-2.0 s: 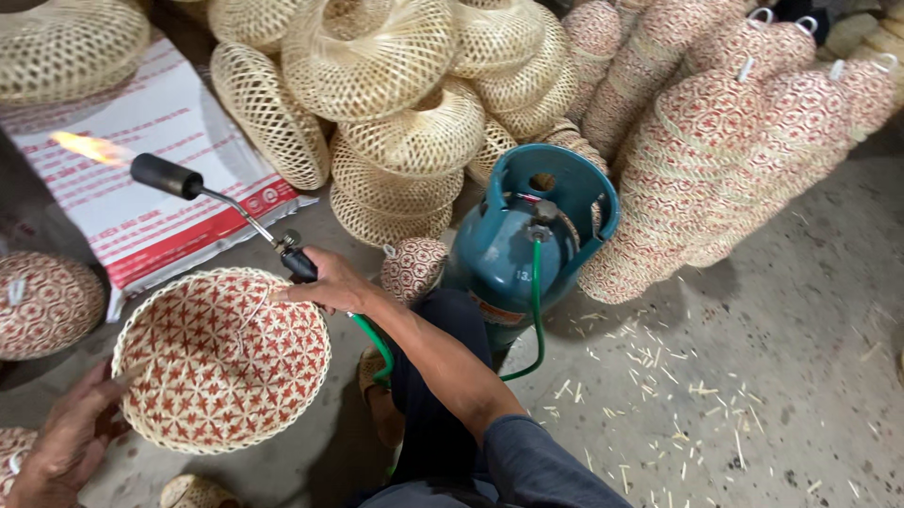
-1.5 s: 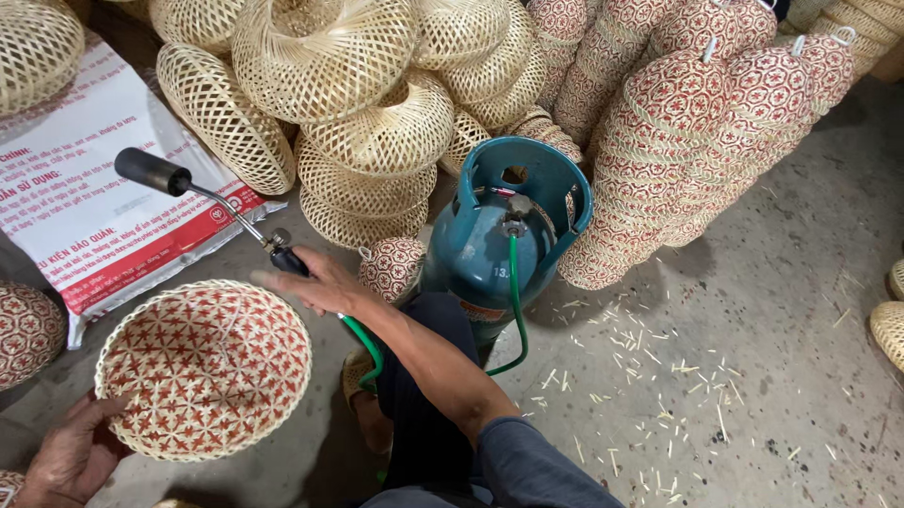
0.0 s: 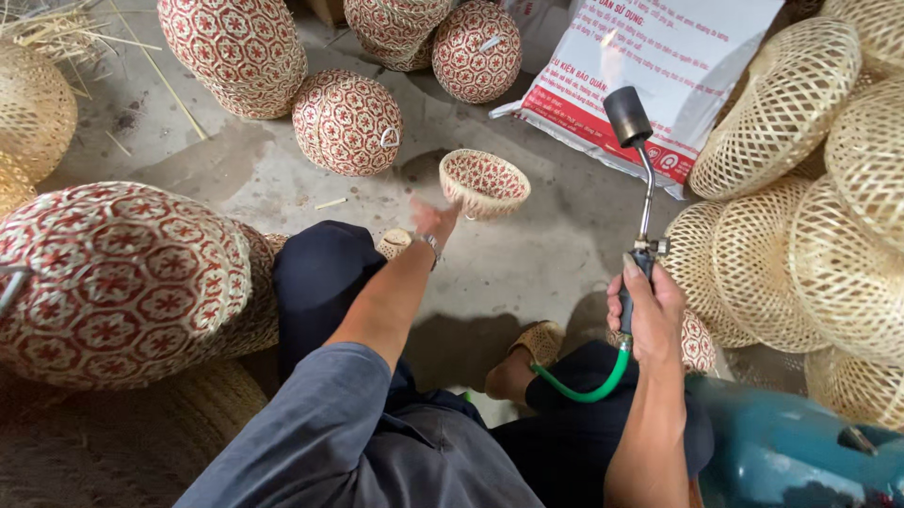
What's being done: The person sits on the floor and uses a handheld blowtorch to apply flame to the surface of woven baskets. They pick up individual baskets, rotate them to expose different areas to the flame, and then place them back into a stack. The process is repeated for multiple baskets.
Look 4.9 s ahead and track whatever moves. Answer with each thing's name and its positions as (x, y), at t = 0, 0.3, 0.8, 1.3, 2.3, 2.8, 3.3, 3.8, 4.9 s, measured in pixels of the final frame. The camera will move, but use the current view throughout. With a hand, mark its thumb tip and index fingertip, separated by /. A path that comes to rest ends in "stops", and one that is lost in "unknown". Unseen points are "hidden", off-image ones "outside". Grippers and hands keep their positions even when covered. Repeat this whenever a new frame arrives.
blowtorch with green hose: (647, 209) (656, 182) (658, 166) (570, 196) (585, 231) (567, 191) (581, 192) (680, 170) (531, 246)
red-patterned woven basket with loop: (484, 183) (493, 167) (498, 186) (520, 161) (497, 105) (506, 145) (503, 128) (541, 187) (501, 145)
left hand: (463, 199)/(411, 200) (463, 191)/(421, 206) (480, 192)/(463, 193) (487, 195)/(471, 163) (462, 152)/(439, 126) (462, 148)/(456, 129) (456, 145)/(445, 122) (487, 228)/(469, 197) (448, 149)/(444, 136)
right hand: (629, 263)/(623, 273) (628, 246)/(621, 253) (625, 236)/(618, 238) (555, 248)/(558, 259) (573, 288)/(574, 297) (570, 256)/(572, 265) (568, 257)/(572, 267) (596, 224)/(625, 234) (546, 293)/(545, 296)

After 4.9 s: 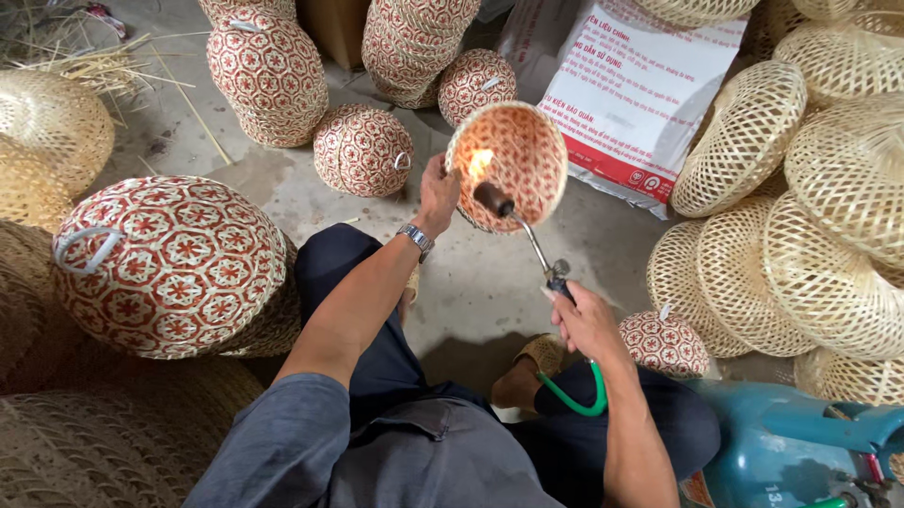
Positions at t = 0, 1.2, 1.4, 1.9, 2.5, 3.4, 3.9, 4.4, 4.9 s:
blowtorch with green hose: (538, 250) (582, 246) (574, 247) (651, 211) (669, 203) (608, 225) (613, 221) (563, 235) (565, 228)
red-patterned woven basket with loop: (507, 165) (503, 163) (506, 159) (526, 179) (555, 207) (470, 131) (465, 109) (456, 96) (460, 93)
left hand: (459, 168)/(456, 157) (457, 167)/(449, 144) (457, 165)/(448, 143) (469, 176)/(456, 157) (525, 254)/(521, 199) (429, 98)/(426, 117) (389, 85)/(404, 74) (383, 89)/(404, 75) (408, 83)/(404, 110)
right hand: (553, 292)/(552, 297) (588, 291)/(588, 306) (573, 290)/(574, 299) (614, 264)/(617, 280) (610, 240)/(629, 249) (623, 284)/(611, 290) (622, 279)/(612, 290) (586, 290)/(578, 300) (590, 284)/(580, 297)

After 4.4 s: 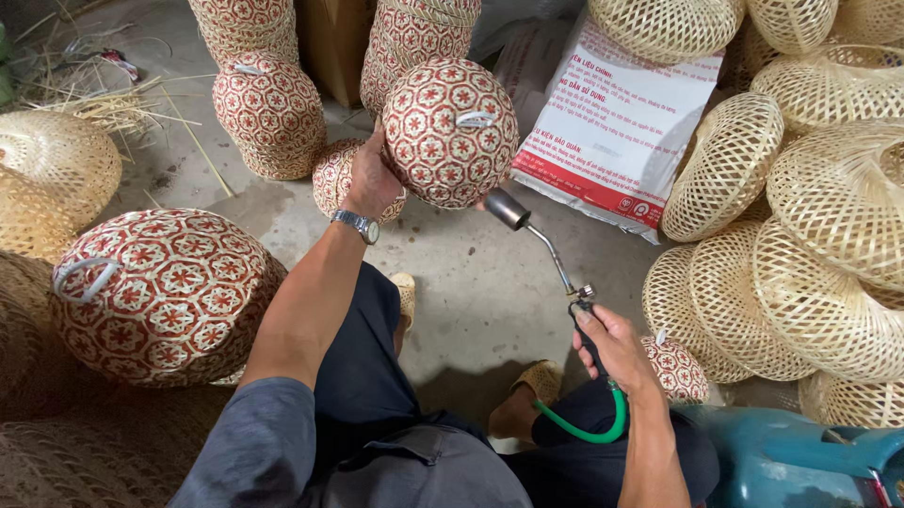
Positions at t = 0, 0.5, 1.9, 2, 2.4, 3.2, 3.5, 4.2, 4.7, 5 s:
blowtorch with green hose: (557, 260) (557, 253) (578, 230) (586, 228) (577, 248) (543, 237) (590, 237) (589, 246) (619, 229) (599, 213)
red-patterned woven basket with loop: (449, 133) (452, 130) (452, 171) (453, 172) (452, 130) (459, 128) (455, 155) (453, 130) (455, 124) (500, 129)
left hand: (381, 129)/(400, 115) (404, 123)/(401, 147) (403, 138)/(410, 144) (404, 135)/(407, 150) (382, 126)/(399, 110) (415, 138)/(426, 144) (403, 137)/(407, 141) (395, 131)/(407, 116) (459, 169)/(466, 156) (469, 209)/(479, 198)
right hand: (582, 313)/(574, 323) (585, 307)/(576, 320) (601, 286)/(593, 293) (609, 284)/(602, 295) (600, 301)/(595, 314) (575, 291)/(569, 305) (606, 284)/(601, 296) (608, 298)/(600, 307) (630, 293)/(620, 298) (605, 276)/(599, 289)

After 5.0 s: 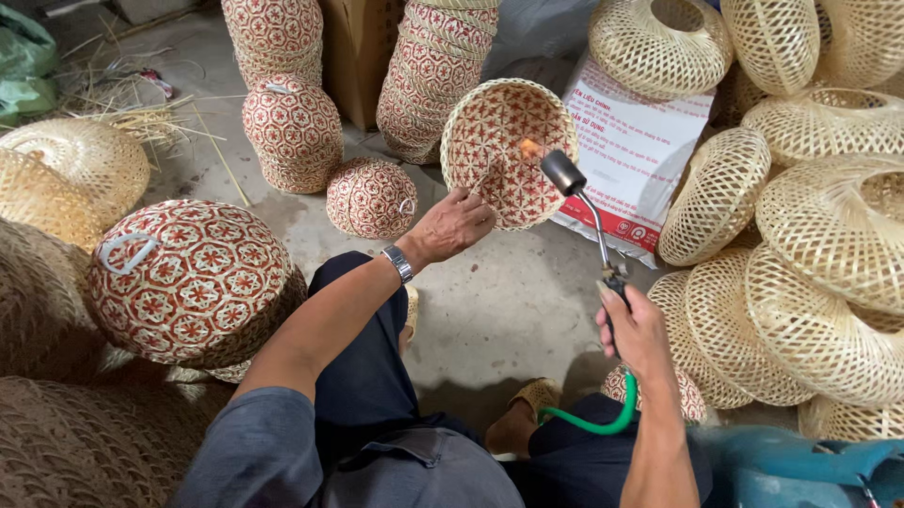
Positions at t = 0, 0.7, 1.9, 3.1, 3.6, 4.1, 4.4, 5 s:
blowtorch with green hose: (600, 236) (647, 236) (623, 230) hidden hidden (641, 240) stops
red-patterned woven basket with loop: (508, 154) (401, 78) (181, 247) (169, 314) stops
red-patterned woven basket with loop: (371, 199) (371, 199) (371, 199) (368, 200) (423, 220) (478, 232) (478, 225) (479, 244)
short stack of red-patterned baskets: hidden hidden hidden hidden (382, 218) (431, 262) (453, 271) (453, 271)
left hand: (476, 226)/(487, 217) (344, 173)/(325, 133) (92, 160)/(105, 174) (372, 187)/(335, 180) (387, 201)/(363, 206) (421, 253)/(410, 240) (456, 238)/(458, 203) (496, 223)/(488, 215)
right hand: (604, 295)/(598, 309) (639, 284)/(631, 296) (616, 284)/(612, 301) unknown

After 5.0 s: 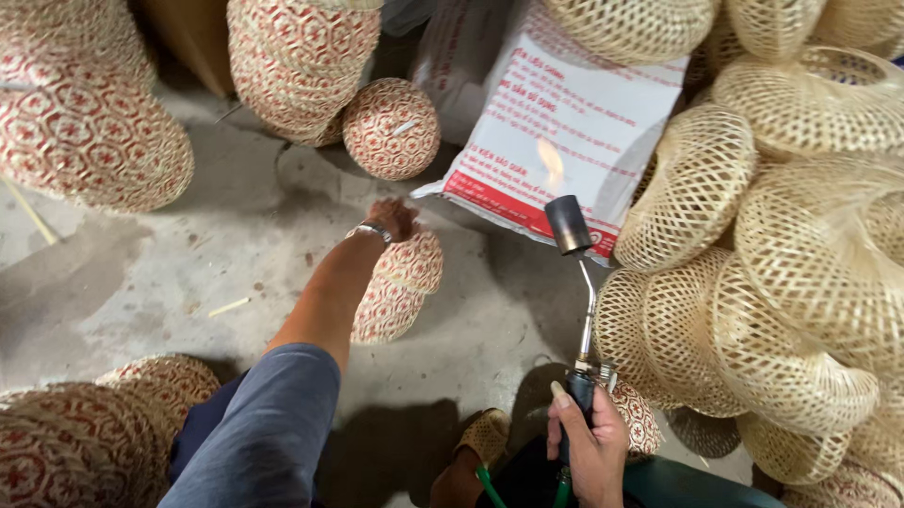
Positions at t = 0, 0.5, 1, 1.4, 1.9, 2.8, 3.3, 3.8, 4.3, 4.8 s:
blowtorch with green hose: (589, 319) (607, 319) (643, 365) (556, 389) (584, 399) (525, 419) (538, 391) (547, 414) (506, 409) (518, 415)
red-patterned woven basket with loop: (404, 257) (407, 269) (420, 167) (427, 195) (434, 246) (425, 228) (426, 241) (407, 240) (385, 222) (379, 164)
left hand: (422, 229)/(413, 215) (421, 241)/(423, 231) (357, 129)/(362, 142) (345, 178)/(384, 171) (357, 196)/(372, 198) (332, 181)/(337, 201) (345, 190)/(359, 197) (334, 189)/(333, 200) (308, 185)/(307, 198) (295, 178)/(311, 192)
right hand: (560, 394)/(555, 402) (574, 393)/(573, 407) (606, 429)/(594, 429) (565, 471)/(560, 481) (573, 480)/(571, 483) (549, 492)/(548, 507) (551, 486)/(544, 488) (565, 506)/outside (537, 499)/(534, 488) (545, 500)/outside

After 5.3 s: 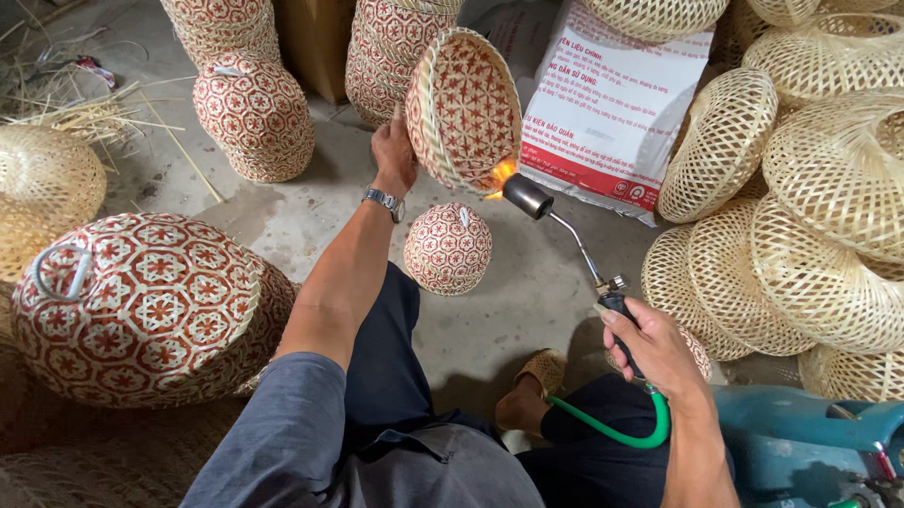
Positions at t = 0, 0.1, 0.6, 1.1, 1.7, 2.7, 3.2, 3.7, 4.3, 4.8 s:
blowtorch with green hose: (582, 250) (572, 256) (586, 248) (562, 245) (587, 248) (605, 233) (637, 184) (669, 194) (615, 234) (635, 229)
red-patterned woven basket with loop: (463, 111) (463, 114) (474, 130) (480, 149) (466, 137) (473, 179) (523, 211) (569, 212) (488, 149) (481, 145)
left hand: (397, 110)/(408, 120) (395, 102)/(405, 113) (405, 101)/(412, 116) (417, 110)/(422, 127) (403, 112)/(415, 119) (427, 127)/(420, 147) (477, 202)/(486, 182) (536, 269)/(552, 213) (461, 134)/(464, 142) (420, 115)/(417, 128)
right hand: (607, 317)/(606, 337) (605, 322)/(606, 343) (606, 303)/(604, 318) (592, 296)/(590, 307) (609, 310)/(604, 320) (634, 295)/(626, 301) (599, 235)/(611, 240) (618, 239)/(629, 241) (646, 298)/(640, 311) (652, 291)/(646, 305)

